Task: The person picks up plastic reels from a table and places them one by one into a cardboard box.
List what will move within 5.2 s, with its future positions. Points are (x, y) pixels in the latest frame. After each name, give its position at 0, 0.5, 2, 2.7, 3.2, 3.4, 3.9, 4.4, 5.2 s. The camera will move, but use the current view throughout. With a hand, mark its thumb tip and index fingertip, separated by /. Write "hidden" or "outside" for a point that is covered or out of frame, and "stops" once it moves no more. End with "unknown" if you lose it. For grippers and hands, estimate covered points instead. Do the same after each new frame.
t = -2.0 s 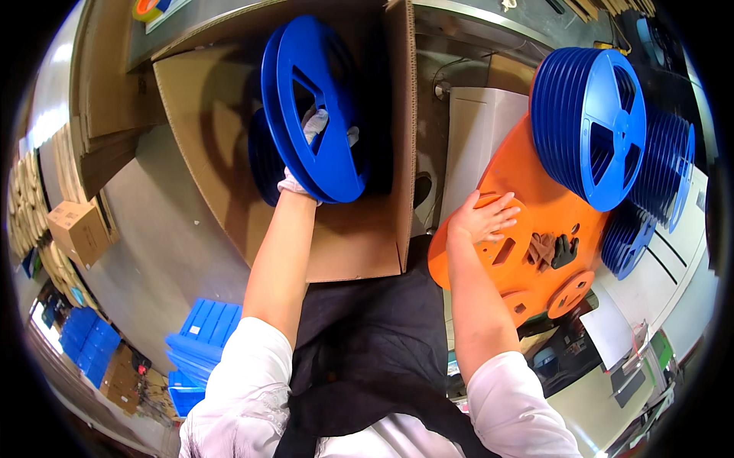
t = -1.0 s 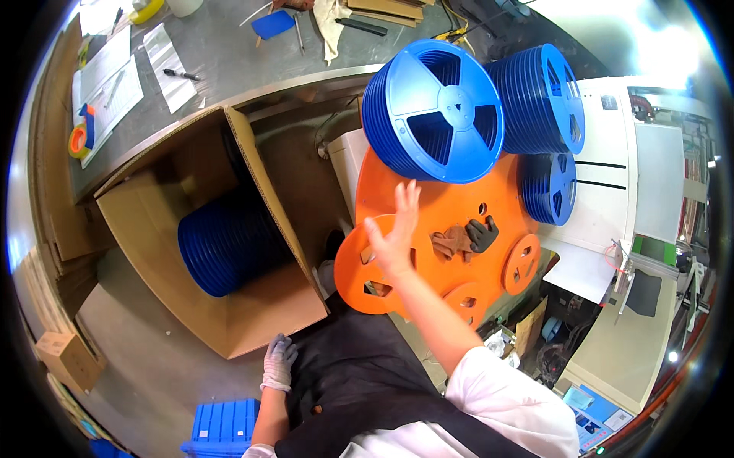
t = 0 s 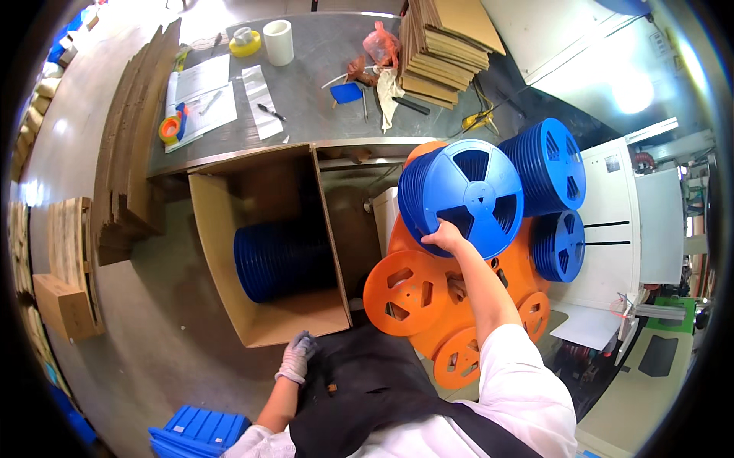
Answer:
stack of blue plastic reels: (464, 199) (372, 285) (414, 323) (447, 340) (449, 344) (456, 346) (458, 351) (437, 325) (451, 345)
blue plastic reel: hidden hidden (396, 338) (291, 296) (259, 251) (276, 235) (304, 234) hidden hidden
left hand: (306, 339)/(306, 332) (231, 295)/(230, 274) (305, 366)/(323, 356) (235, 353)/(247, 339) (254, 280)/(256, 273) (272, 255)/(273, 253) (284, 259)/(274, 249) (308, 336)/(318, 321) (301, 363)/(307, 354)
right hand: (425, 239)/(430, 224) (475, 351)/(456, 333) (515, 351)/(482, 340) (503, 364)/(486, 358) (502, 374)/(488, 364) (506, 377)/(492, 366) (500, 380)/(488, 368) (527, 403)/(511, 394) (508, 360)/(489, 358)

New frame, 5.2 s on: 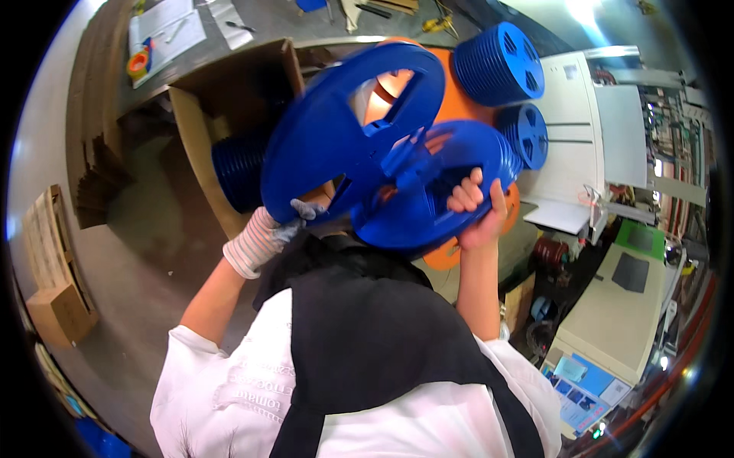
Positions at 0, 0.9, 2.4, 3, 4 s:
stack of blue plastic reels: (442, 185) (434, 188) (406, 154) (432, 187) (421, 184)
blue plastic reel: (353, 135) (242, 138) hidden hidden hidden
blue plastic reel: hidden hidden (402, 149) (323, 131) (239, 142)
left hand: (305, 220)/(311, 208) (258, 174)/(254, 170) (316, 192)/(327, 177) (288, 212)/(285, 201) (255, 177)/(251, 170)
right hand: (498, 180)/(481, 178) (482, 203)/(471, 199) (512, 195)/(493, 198) (480, 178)/(465, 175) (471, 198)/(462, 191)

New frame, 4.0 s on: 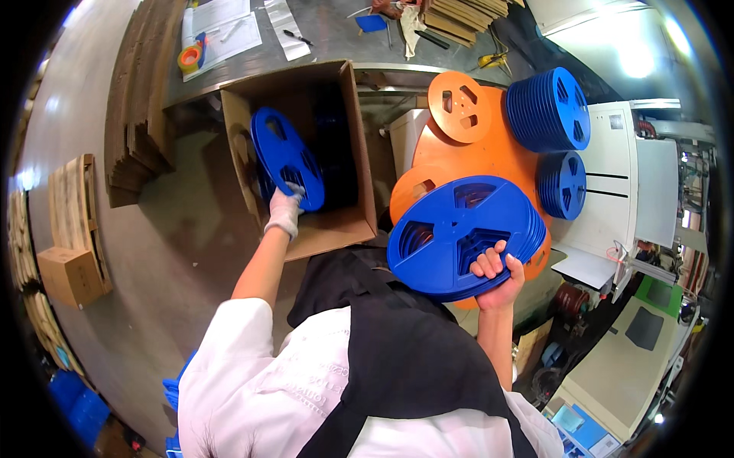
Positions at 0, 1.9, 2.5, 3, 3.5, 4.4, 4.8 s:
stack of blue plastic reels: (466, 236) (489, 253) (471, 234) (470, 238) (480, 234) (452, 211) (491, 233)
blue plastic reel: hidden (407, 179) (362, 177) (287, 150) hidden hidden hidden
blue plastic reel: hidden hidden hidden hidden hidden (449, 205) (401, 182)
left hand: (300, 196)/(297, 188) (353, 251)/(355, 241) (325, 243)/(321, 229) (297, 178)/(291, 174) (311, 191)/(293, 175) (358, 225)/(371, 220) (348, 254)/(353, 235)
right hand: (510, 256)/(503, 248) (531, 248)/(515, 236) (508, 243)/(494, 238) (505, 253)/(496, 247) (517, 261)/(506, 257) (554, 248)/(528, 247) (533, 228)/(508, 218)

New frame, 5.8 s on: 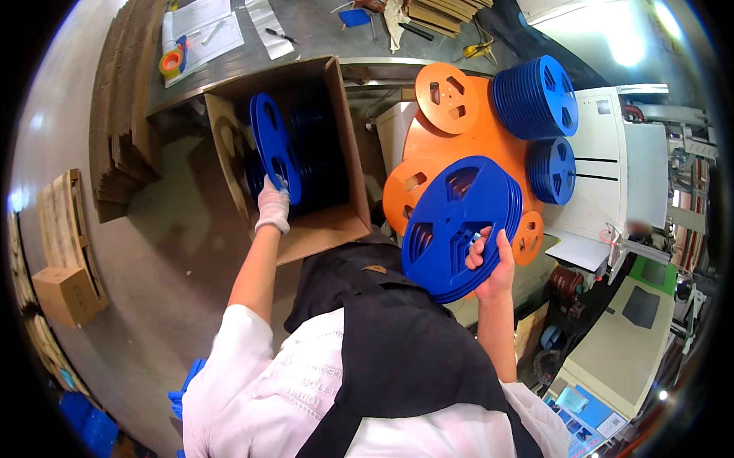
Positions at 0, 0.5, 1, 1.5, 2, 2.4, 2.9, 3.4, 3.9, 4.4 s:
stack of blue plastic reels: (462, 228) (468, 227) (473, 218) (463, 216) (501, 211) (453, 192) (417, 191) (385, 162) stops
blue plastic reel: hidden hidden hidden (459, 211) (404, 170) (340, 181) (277, 207) (277, 232) (277, 229) (270, 148)
blue plastic reel: hidden hidden hidden hidden hidden hidden hidden (302, 114) (300, 112) (308, 130)
left hand: (282, 186)/(278, 179) (291, 190)/(277, 172) (307, 224)/(298, 200) (367, 237)/(378, 228) (354, 245)/(361, 232) (311, 254)/(307, 238) (288, 270)/(281, 260) (304, 284)/(301, 275) (303, 279)/(300, 268) (284, 197)/(281, 186)
right hand: (505, 231)/(487, 232) (516, 241)/(493, 240) (553, 255)/(522, 248) (561, 255)/(534, 251) (543, 221)/(514, 209) (417, 209)/(424, 202) (389, 221)/(401, 205) (301, 125)/(304, 116) (302, 124)/(303, 115) (323, 142)/(323, 127)

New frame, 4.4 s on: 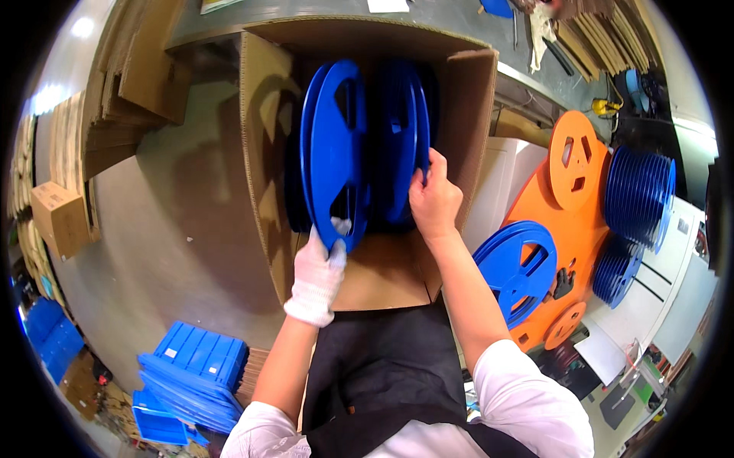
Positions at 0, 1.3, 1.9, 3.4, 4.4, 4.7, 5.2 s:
stack of blue plastic reels: (515, 271) (542, 305) (558, 368) hidden hidden hidden hidden
blue plastic reel: hidden hidden hidden (510, 331) (336, 168) (336, 156) hidden
blue plastic reel: hidden hidden hidden (604, 362) (554, 353) (549, 352) (554, 316)
left hand: (337, 242)/(337, 223) (373, 316)/(365, 286) (314, 278)/(302, 237) (406, 403)/(421, 377) (335, 207)/(328, 196) (335, 194)/(326, 179) (369, 272)/(352, 230)
right hand: (419, 170)/(430, 149) (502, 321)/(518, 307) (596, 370)/(589, 368) (642, 355)/(624, 348) (583, 376)/(557, 372) (576, 374)/(551, 372) (608, 367)/(590, 372)

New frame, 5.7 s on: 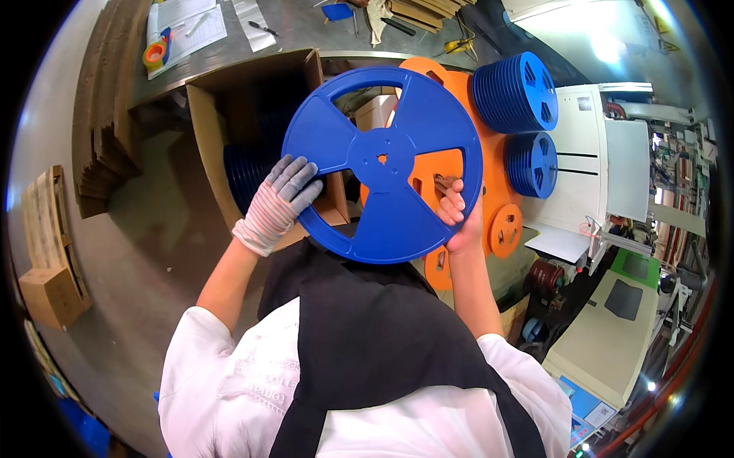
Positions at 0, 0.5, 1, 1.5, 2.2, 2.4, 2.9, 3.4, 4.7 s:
blue plastic reel: (382, 164) (346, 178) (363, 180) (380, 165) (312, 162) (254, 171) (250, 141) hidden hidden
left hand: (300, 200)/(317, 185) (393, 193)/(384, 143) (326, 159)/(317, 128) (312, 220)/(324, 199) (272, 216)/(273, 207) (246, 210)/(244, 202) (252, 161)/(248, 160) (276, 211)/(258, 199) (287, 273)/(278, 266)
right hand: (483, 180)/(462, 186) (448, 179)/(420, 196) (465, 184)/(437, 198) (483, 144)/(444, 138) (448, 191)/(428, 188) (438, 209)/(421, 207) (432, 214)/(418, 213) (431, 213)/(419, 212) (483, 107)/(488, 102)

